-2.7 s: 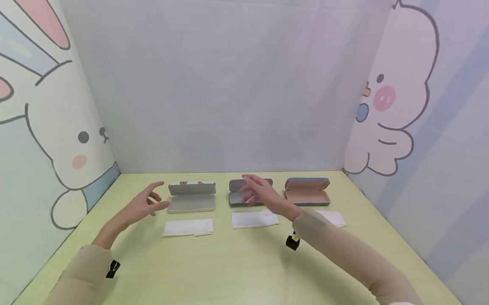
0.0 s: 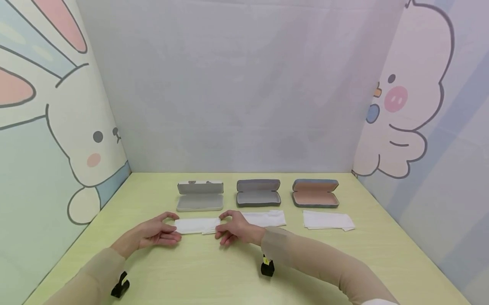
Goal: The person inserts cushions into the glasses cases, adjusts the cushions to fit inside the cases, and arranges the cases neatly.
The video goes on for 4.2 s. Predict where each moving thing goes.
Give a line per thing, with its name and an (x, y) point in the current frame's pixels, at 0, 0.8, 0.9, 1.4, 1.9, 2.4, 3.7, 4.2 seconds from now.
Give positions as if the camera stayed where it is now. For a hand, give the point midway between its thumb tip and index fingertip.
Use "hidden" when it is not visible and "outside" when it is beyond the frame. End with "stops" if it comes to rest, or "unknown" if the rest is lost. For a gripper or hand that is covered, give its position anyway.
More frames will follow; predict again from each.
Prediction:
white folded cloth cushion: (198, 225) (197, 225) (197, 225) (199, 207) (201, 199) (202, 201) stops
left hand: (174, 224) (177, 227) (177, 227) (178, 206) (180, 198) (181, 199) (180, 191) (179, 189)
right hand: (215, 227) (215, 230) (215, 229) (217, 211) (218, 202) (218, 204) (218, 190) (222, 187)

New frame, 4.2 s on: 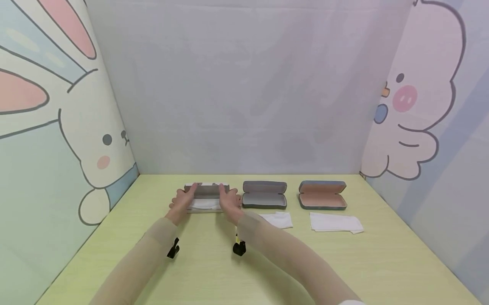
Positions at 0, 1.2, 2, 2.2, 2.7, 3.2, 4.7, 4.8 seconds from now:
left hand: (186, 190) (186, 193) (186, 195) (187, 197) (186, 203) (185, 206) (233, 211) (236, 214)
right hand: (228, 189) (229, 189) (226, 195) (224, 197) (222, 204) (224, 209) (282, 206) (287, 210)

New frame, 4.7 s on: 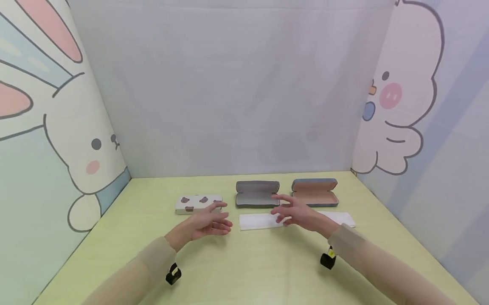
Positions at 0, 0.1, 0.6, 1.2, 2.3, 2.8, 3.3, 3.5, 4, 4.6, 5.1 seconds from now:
white folded cloth cushion: (261, 221) (261, 221) (261, 221) (261, 221) (262, 218) (262, 218) (259, 200) stops
left hand: (226, 212) (229, 215) (237, 221) (241, 222) (243, 221) (245, 222) (241, 204) (240, 198) stops
right hand: (274, 205) (280, 208) (286, 217) (284, 218) (281, 220) (281, 221) (280, 203) (279, 198) (276, 197) (275, 200) (275, 202)

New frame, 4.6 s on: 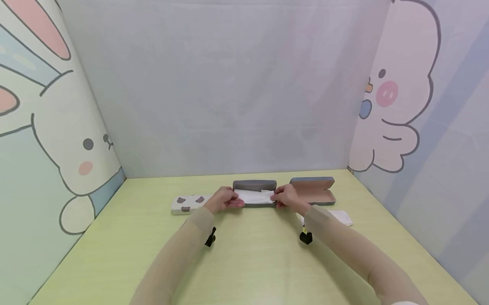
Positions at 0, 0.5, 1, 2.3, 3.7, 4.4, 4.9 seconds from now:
left hand: (238, 197) (236, 196) (231, 194) (236, 187) (237, 189) stops
right hand: (272, 200) (273, 201) (275, 192) (272, 187) (273, 189) stops

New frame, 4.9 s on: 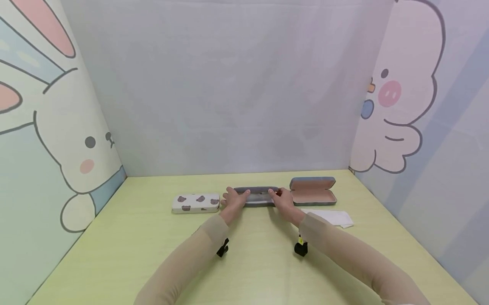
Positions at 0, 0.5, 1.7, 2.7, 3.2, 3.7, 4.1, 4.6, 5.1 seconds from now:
left hand: (238, 192) (241, 196) (239, 205) (297, 209) (305, 212) (305, 214) (304, 215) (307, 216) (310, 219)
right hand: (272, 192) (273, 194) (272, 201) (332, 198) (352, 213) (353, 218) (350, 220) stops

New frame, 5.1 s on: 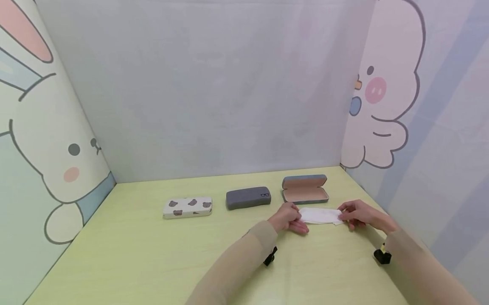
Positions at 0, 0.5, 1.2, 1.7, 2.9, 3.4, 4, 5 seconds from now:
white folded cloth cushion: (320, 216) (320, 216) (311, 196) stops
left hand: (303, 218) (302, 219) (295, 201) (293, 195) (287, 194) (282, 183) stops
right hand: (342, 219) (343, 219) (333, 198) (328, 192) (328, 191) (328, 183) stops

